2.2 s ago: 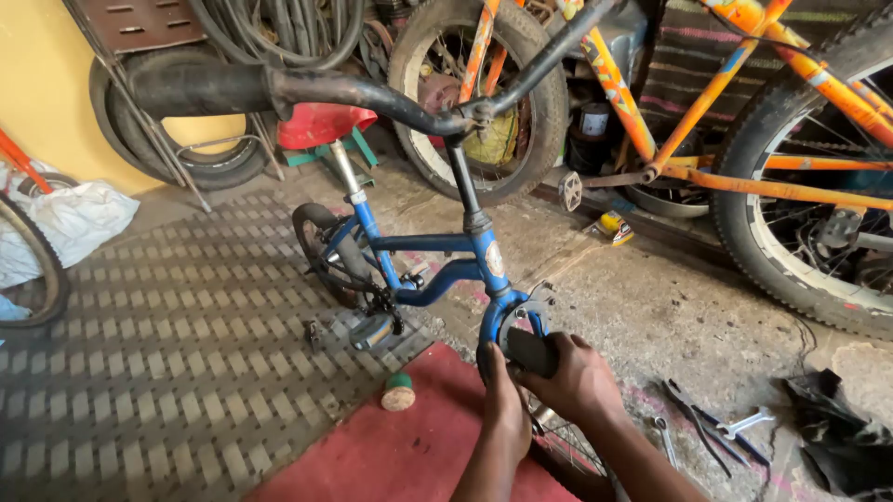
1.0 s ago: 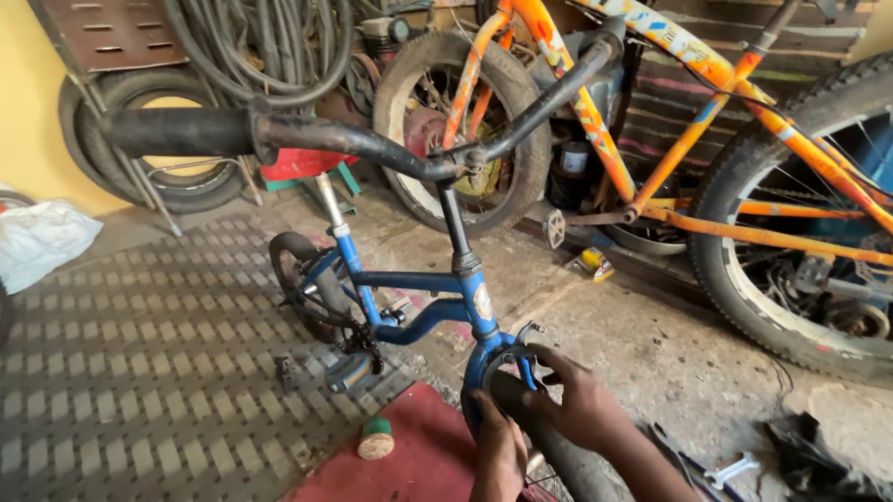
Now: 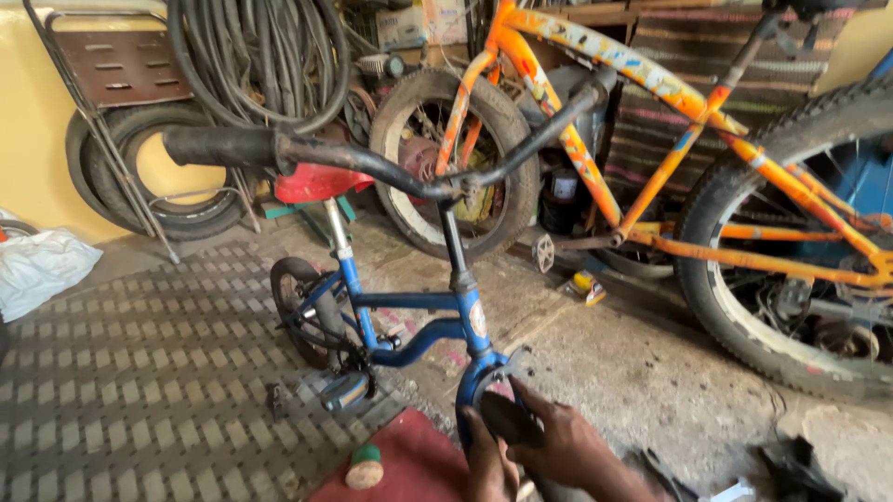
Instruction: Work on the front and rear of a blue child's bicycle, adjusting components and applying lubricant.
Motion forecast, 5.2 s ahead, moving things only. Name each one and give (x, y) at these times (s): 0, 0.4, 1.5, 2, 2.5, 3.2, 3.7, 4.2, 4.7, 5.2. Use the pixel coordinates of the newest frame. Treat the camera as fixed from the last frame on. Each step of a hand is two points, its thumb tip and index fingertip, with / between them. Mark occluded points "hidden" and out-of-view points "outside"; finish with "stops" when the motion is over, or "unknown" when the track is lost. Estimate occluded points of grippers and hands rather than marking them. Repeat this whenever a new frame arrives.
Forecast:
blue child's bicycle: (430, 318) (429, 311) (422, 328) (412, 325) (411, 327) (426, 323) (428, 328) (439, 326) stops
small steel wrench: hidden hidden outside hidden hidden (547, 354) (535, 329) (525, 336) (543, 336) (538, 382)
left hand: (465, 410)/(494, 392) (465, 407)/(507, 393) (493, 426)/(511, 421) (487, 426)/(505, 420) (490, 430)/(502, 423) (499, 421)/(509, 421) (504, 426)/(515, 421) (514, 413)/(522, 419) (513, 422)/(525, 419) (513, 421)/(527, 414)
right hand: (515, 460)/(515, 377) (522, 467)/(522, 380) outside unknown

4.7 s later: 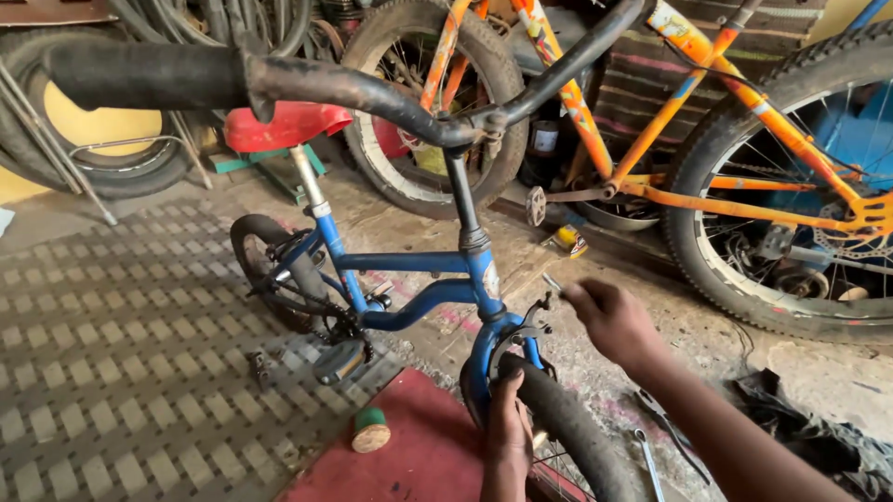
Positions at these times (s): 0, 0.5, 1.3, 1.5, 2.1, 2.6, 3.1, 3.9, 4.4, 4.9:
blue child's bicycle: (433, 282) (440, 283) (436, 284) (435, 282) (411, 293) (420, 289) (426, 285) (428, 288) (420, 284) (432, 287)
small steel wrench: (558, 287) (554, 335) (531, 328) (531, 334) (524, 329) (508, 341) (529, 295) (530, 303) (540, 307) (550, 311)
left hand: (517, 375)/(526, 371) (519, 373)/(530, 366) (520, 379)/(527, 368) (526, 383)/(528, 371) (503, 391)/(505, 390) (506, 377)/(510, 378) (511, 372)/(524, 368) stops
right hand: (567, 295)/(571, 294) (565, 340)/(563, 333) (532, 340)/(521, 316) (526, 336)/(518, 318) (531, 330)/(516, 316) (529, 333)/(510, 338) (556, 309)/(534, 306) (520, 308)/(534, 292) (479, 366)/(475, 360) (549, 298)/(555, 293)

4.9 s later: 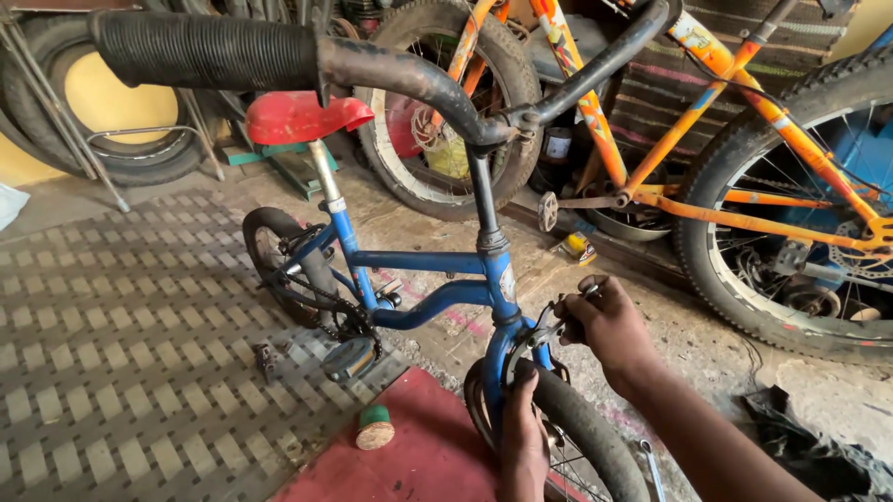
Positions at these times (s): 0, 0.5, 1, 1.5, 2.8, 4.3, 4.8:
small steel wrench: (572, 310) (538, 315) (562, 305) (532, 328) (551, 345) (548, 329) (542, 331)
right hand: (569, 297)/(575, 292) (530, 311)/(536, 300) (552, 306)/(560, 280) (530, 320)/(538, 306) (569, 343)/(572, 346) (550, 334)/(551, 328) (559, 319)/(550, 309)

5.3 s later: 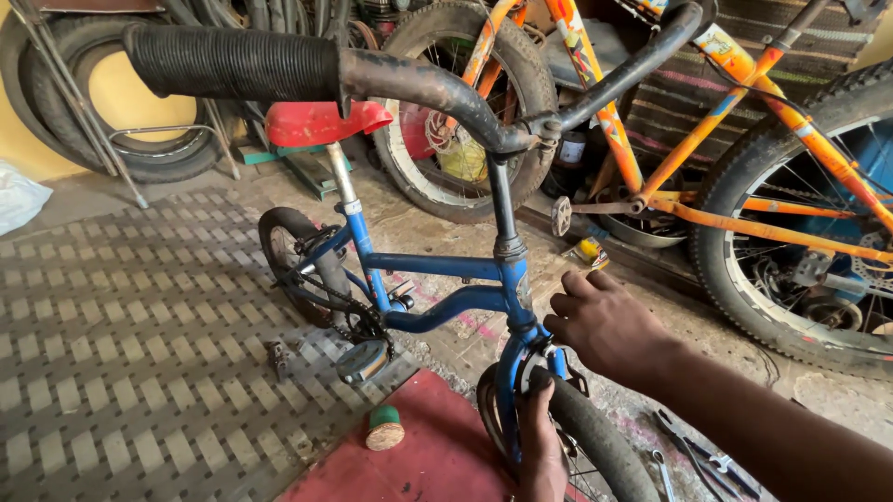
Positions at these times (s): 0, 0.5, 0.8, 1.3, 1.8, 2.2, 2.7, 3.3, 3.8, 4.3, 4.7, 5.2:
small steel wrench: (547, 344) (560, 339) (563, 346) (568, 354) (587, 383) (590, 339) (553, 344) (557, 348) (572, 319) (543, 348) (545, 349) (628, 224)
left hand: (543, 380)/(547, 367) (543, 380)/(544, 368) (537, 384)/(544, 377) (541, 386)/(542, 373) (542, 387)/(545, 379) (535, 376)/(550, 372) (540, 381)/(550, 377) (551, 389)/(549, 375) (543, 392)/(550, 388) (540, 386)/(546, 379) (549, 392)/(551, 386) (545, 394)/(546, 389)
right hand: (570, 335)/(557, 322) (561, 342)/(567, 338) (571, 347)/(566, 338) (555, 365)/(571, 358) (600, 368)/(605, 354) (605, 346)/(594, 336) (579, 343)/(553, 338) (559, 344)/(574, 344) (578, 326)/(575, 316) (568, 344)/(559, 341) (567, 350)/(571, 346) (613, 334)/(614, 336)

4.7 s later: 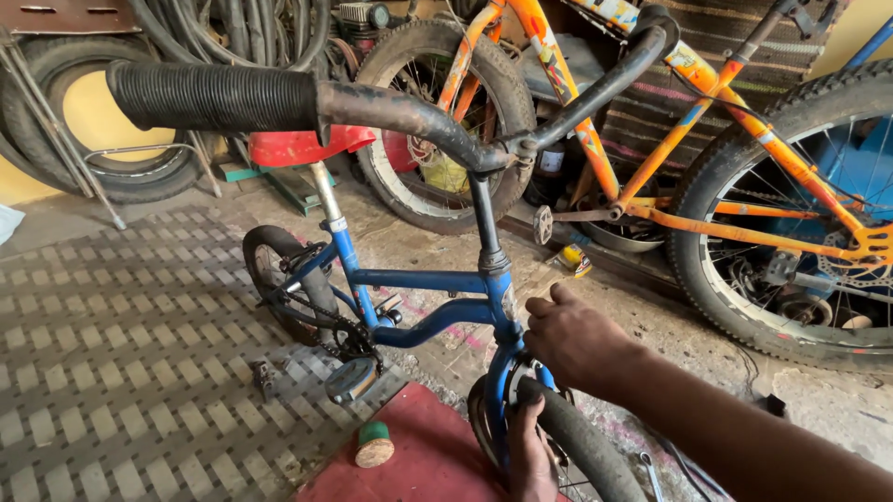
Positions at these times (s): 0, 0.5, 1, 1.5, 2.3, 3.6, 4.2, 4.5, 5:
blue child's bicycle: (451, 300) (445, 302) (437, 298) (441, 298) (446, 297) (490, 315) (631, 367) (715, 381) (867, 412)
small steel wrench: (527, 354) (600, 230) (566, 290) (533, 348) (533, 351) (590, 193) outside outside outside
left hand: (534, 396)/(536, 391) (531, 399)/(532, 394) (516, 386)/(519, 380) (516, 384)/(528, 383) (525, 387)/(533, 380) (412, 268)/(408, 282) (491, 251)/(476, 252) (550, 262)/(542, 260) (697, 291)/(668, 272)
right hand: (549, 354)/(552, 350) (591, 337)/(592, 339) unknown

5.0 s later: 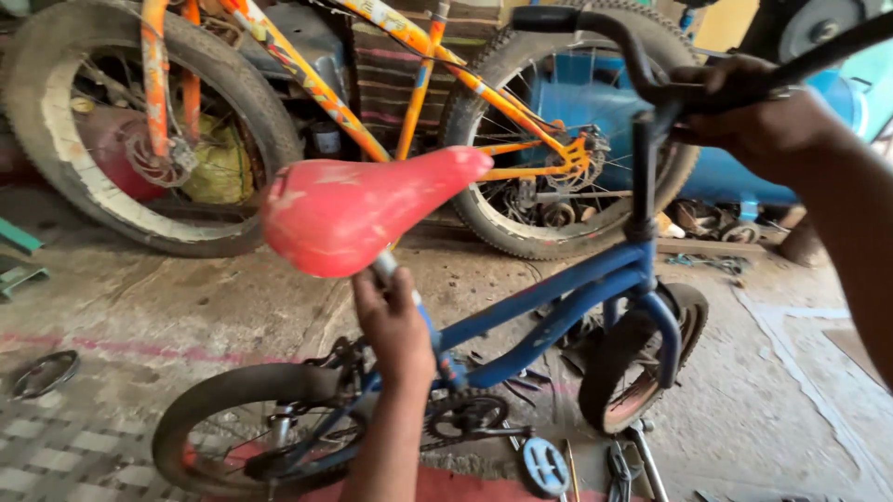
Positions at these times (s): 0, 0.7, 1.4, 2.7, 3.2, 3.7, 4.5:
blue child's bicycle: (537, 321) (533, 322) (567, 312) (577, 286) (573, 284) (577, 280) (579, 288)
small steel wrench: (776, 95) (595, 172) (581, 169) (505, 369) (511, 369) (519, 365) (508, 370)
left hand: (400, 266)/(377, 254) (469, 289)/(460, 290) (436, 404)/(424, 348) (462, 315)/(467, 297) (456, 316)/(461, 293) (458, 313)/(460, 307) (454, 320)/(459, 308)
right hand: (693, 122)/(704, 103) (604, 179)/(589, 144) (574, 167)/(554, 153) (485, 358)/(497, 361) (494, 365)/(500, 349) (495, 365)/(498, 353) (497, 377)/(503, 361)

